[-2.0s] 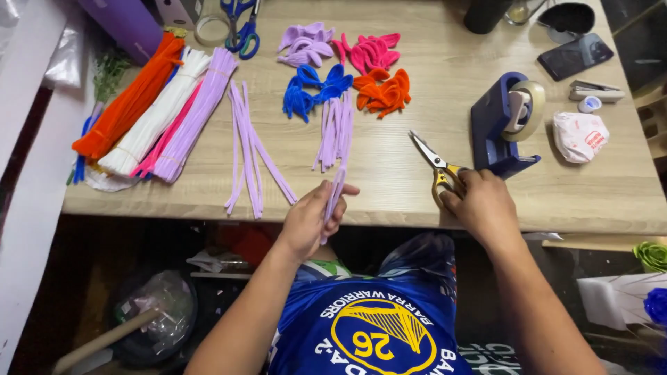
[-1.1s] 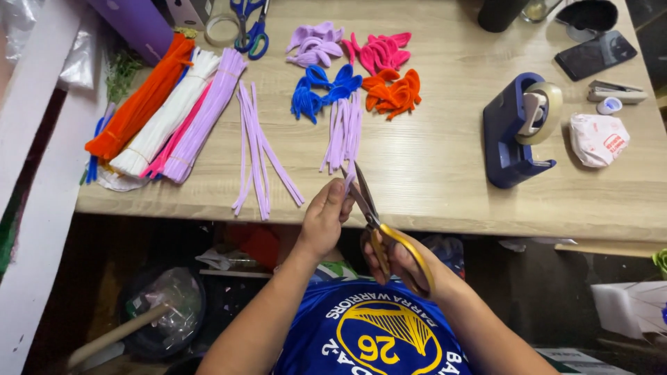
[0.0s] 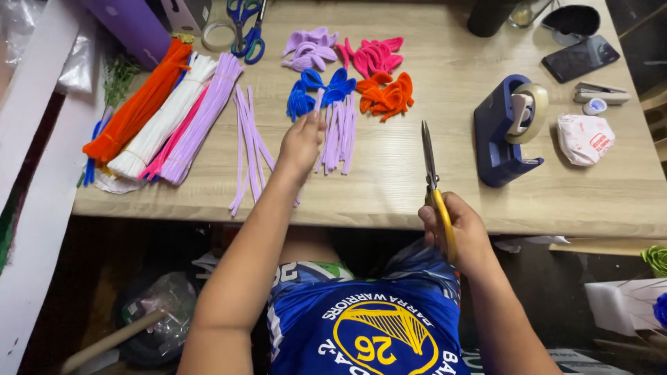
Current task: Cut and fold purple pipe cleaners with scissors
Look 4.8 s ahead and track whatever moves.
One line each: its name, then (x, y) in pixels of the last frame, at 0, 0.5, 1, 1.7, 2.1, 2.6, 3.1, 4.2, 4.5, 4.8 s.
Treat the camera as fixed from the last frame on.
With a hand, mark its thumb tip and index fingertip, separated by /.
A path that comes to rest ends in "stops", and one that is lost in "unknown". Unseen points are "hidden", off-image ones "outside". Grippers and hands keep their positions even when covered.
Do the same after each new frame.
yellow-handled scissors: (434, 191) (449, 176) (445, 173) (446, 172) (445, 175) stops
purple pipe cleaner: hidden hidden hidden hidden hidden (251, 149) (249, 133) (402, 191) (402, 206) (429, 203)
left hand: (312, 114)/(322, 117) (320, 129)/(320, 117) (300, 108)/(306, 102) (328, 101)/(290, 72) (291, 126)/(272, 98) (264, 144)/(250, 144) (248, 140)/(243, 141) (357, 215)/(362, 209) (363, 225)/(368, 225) (347, 235)/(352, 240)
right hand: (419, 206)/(426, 214) (452, 199)/(470, 182) (448, 195)/(465, 179) (449, 194)/(467, 179) (449, 198)/(464, 179) (439, 202)/(447, 187) (417, 214)/(420, 198) (443, 181)/(428, 171) (433, 189)/(433, 182) (492, 177)/(505, 174)

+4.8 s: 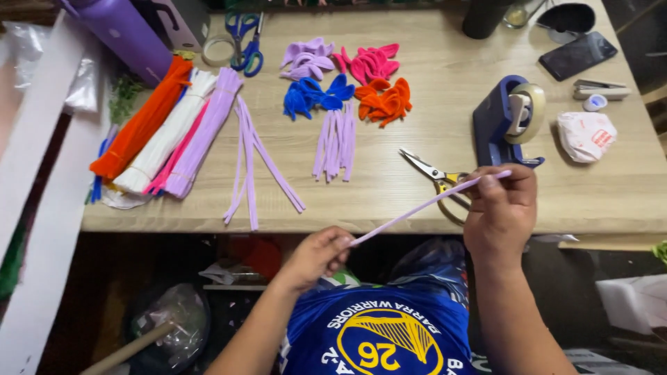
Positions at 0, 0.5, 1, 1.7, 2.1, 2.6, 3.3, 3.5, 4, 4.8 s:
purple pipe cleaner: (427, 204) (412, 204) (440, 228) (409, 222) (385, 255) (377, 252) (363, 190) (355, 190) (350, 186) (359, 232)
left hand: (348, 239)/(353, 244) (316, 209)/(316, 205) (350, 248)/(349, 221) (320, 218)/(320, 212) (339, 208)/(349, 197) (362, 199)/(368, 189) (321, 169)/(326, 163) (312, 167)/(316, 163) (306, 168)/(311, 164) (370, 235)/(367, 230)
right hand: (487, 176)/(500, 171) (491, 199)/(502, 200) (498, 200)/(520, 201) (499, 198)/(510, 197) (422, 205)/(424, 194) (370, 207)/(371, 202) (394, 205)/(399, 182) (392, 207)/(395, 188) (387, 206)/(391, 197) (375, 231)/(371, 227)

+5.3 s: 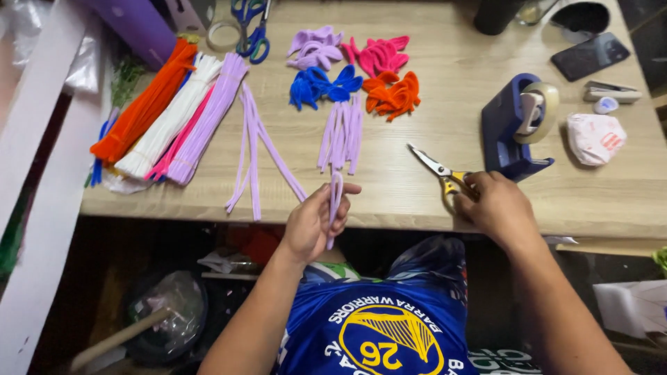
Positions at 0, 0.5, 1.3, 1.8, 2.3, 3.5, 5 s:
yellow-handled scissors: (447, 175) (385, 234) (372, 222) (448, 194) (458, 176) (443, 169) (443, 169)
purple pipe cleaner: (335, 203) (341, 184) (350, 187) (321, 122) hidden hidden hidden
purple pipe cleaner: hidden hidden hidden hidden hidden (258, 147) (372, 211)
left hand: (328, 186)/(357, 186) (335, 181)/(356, 187) (347, 193)/(353, 200) (317, 125)/(326, 131) (320, 132)/(325, 131) (269, 156)/(259, 156) (304, 224)/(309, 215)
right hand: (458, 198)/(469, 183) (394, 257)/(378, 247) (388, 237)/(369, 246) (442, 210)/(440, 211) (454, 199)/(473, 189) (434, 189)/(436, 183) (464, 197)/(450, 186)

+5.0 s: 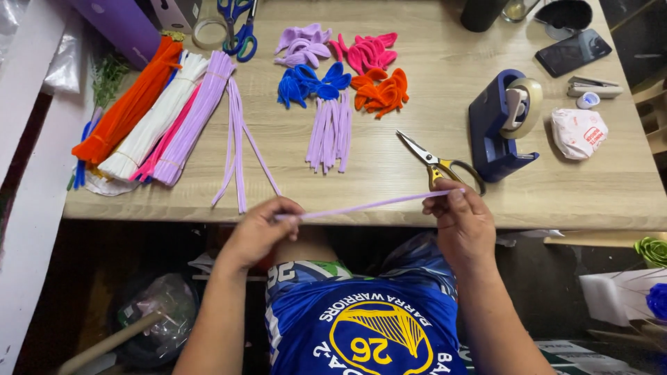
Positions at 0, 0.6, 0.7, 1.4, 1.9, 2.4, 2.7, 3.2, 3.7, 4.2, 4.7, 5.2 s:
yellow-handled scissors: (436, 162) (436, 162) (436, 162) (436, 162) (436, 162) (436, 162) (436, 162) (436, 162) (436, 162) (436, 166) (375, 233) (374, 226)
purple pipe cleaner: (365, 206) (376, 235) (371, 266) (375, 250) (355, 193) (348, 188) (349, 186) (345, 185) (357, 233) (330, 210) (325, 181) (346, 190)
left hand: (296, 221)/(301, 211) (314, 196)/(325, 185) (338, 203)/(341, 185) (360, 200)/(360, 192) (311, 168)/(311, 164) (299, 166)/(301, 165) (298, 168)/(299, 165) (291, 170)/(293, 169) (360, 240)/(367, 230) (329, 188)/(347, 191) (333, 183)/(347, 181) (352, 194)/(367, 196)
right hand: (455, 191)/(442, 180) (446, 196)/(441, 180) (411, 209)/(413, 183) (366, 215)/(368, 201) (392, 214)/(394, 192) (386, 214)/(388, 201) (390, 206)/(397, 195) (392, 201)/(395, 194) (373, 236)/(370, 229) (445, 194)/(458, 182) (393, 253)/(367, 259) (386, 240)/(363, 252)

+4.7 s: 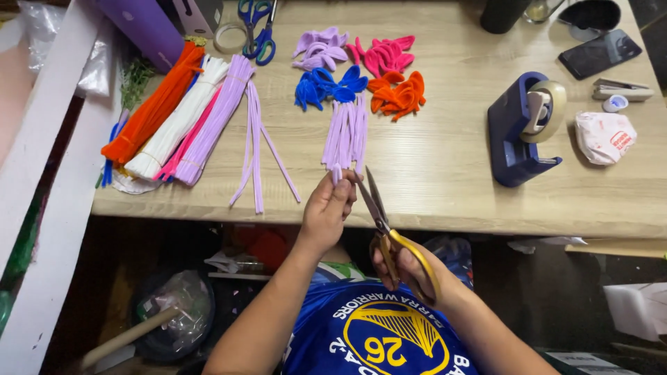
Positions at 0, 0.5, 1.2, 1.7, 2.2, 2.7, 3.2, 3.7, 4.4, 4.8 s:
yellow-handled scissors: (386, 230) (384, 223) (437, 201) (463, 171) (451, 162) stops
purple pipe cleaner: (337, 179) (357, 188) (332, 151) hidden hidden hidden hidden hidden hidden hidden
purple pipe cleaner: (273, 150) (273, 150) (273, 150) (273, 150) (280, 137) (281, 123) (307, 129) (440, 192) (431, 169) (394, 237)
left hand: (344, 181)/(358, 179) (363, 191)/(379, 194) (342, 158)/(342, 156) (330, 127)/(324, 119) (293, 165)/(276, 169) (277, 147)/(278, 148) (294, 191)/(297, 184) (356, 242)/(358, 237) (297, 189)/(304, 184) (344, 187)/(348, 179)
right hand: (404, 251)/(377, 257) (397, 237)/(373, 249) (430, 219)/(420, 229) (461, 199)/(474, 197) (458, 183)/(471, 167) (430, 188)/(430, 174) (375, 204)/(365, 196) (435, 182)/(430, 183) (495, 175)/(482, 162) (423, 197)/(426, 186)

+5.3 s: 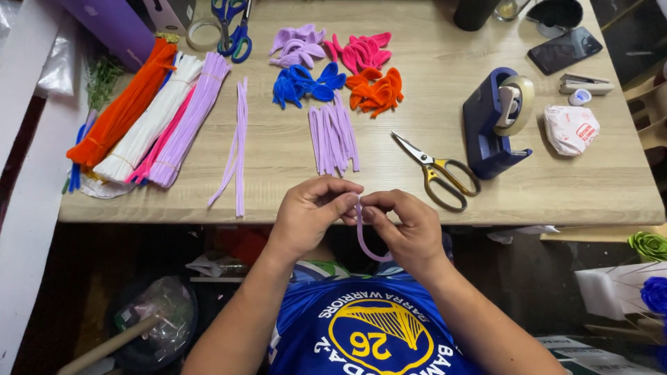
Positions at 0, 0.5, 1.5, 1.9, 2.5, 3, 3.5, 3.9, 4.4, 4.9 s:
yellow-handled scissors: (430, 161) (430, 161) (430, 161) (430, 161) (428, 165) (364, 228) (363, 216) (362, 208) (362, 212) (428, 166)
purple pipe cleaner: (367, 248) (355, 188) (342, 182) (353, 221) (318, 200) (321, 167) (326, 172) (338, 182) (339, 184) (309, 118)
left hand: (356, 197)/(359, 187) (310, 165)/(312, 160) (292, 169)/(295, 165) (345, 214)/(339, 182) (321, 184)/(335, 188) (319, 173)/(335, 172) (328, 178)/(336, 177) (339, 188)/(345, 188) (339, 185)/(346, 184) (315, 130)/(306, 117)
right hand: (362, 209)/(361, 198) (386, 208)/(390, 181) (386, 196)/(389, 190) (376, 218)/(374, 211) (437, 187)/(448, 174) (386, 249)/(358, 244) (382, 232)/(355, 239) (379, 224)/(352, 230) (380, 227)/(354, 238) (417, 190)/(434, 190)

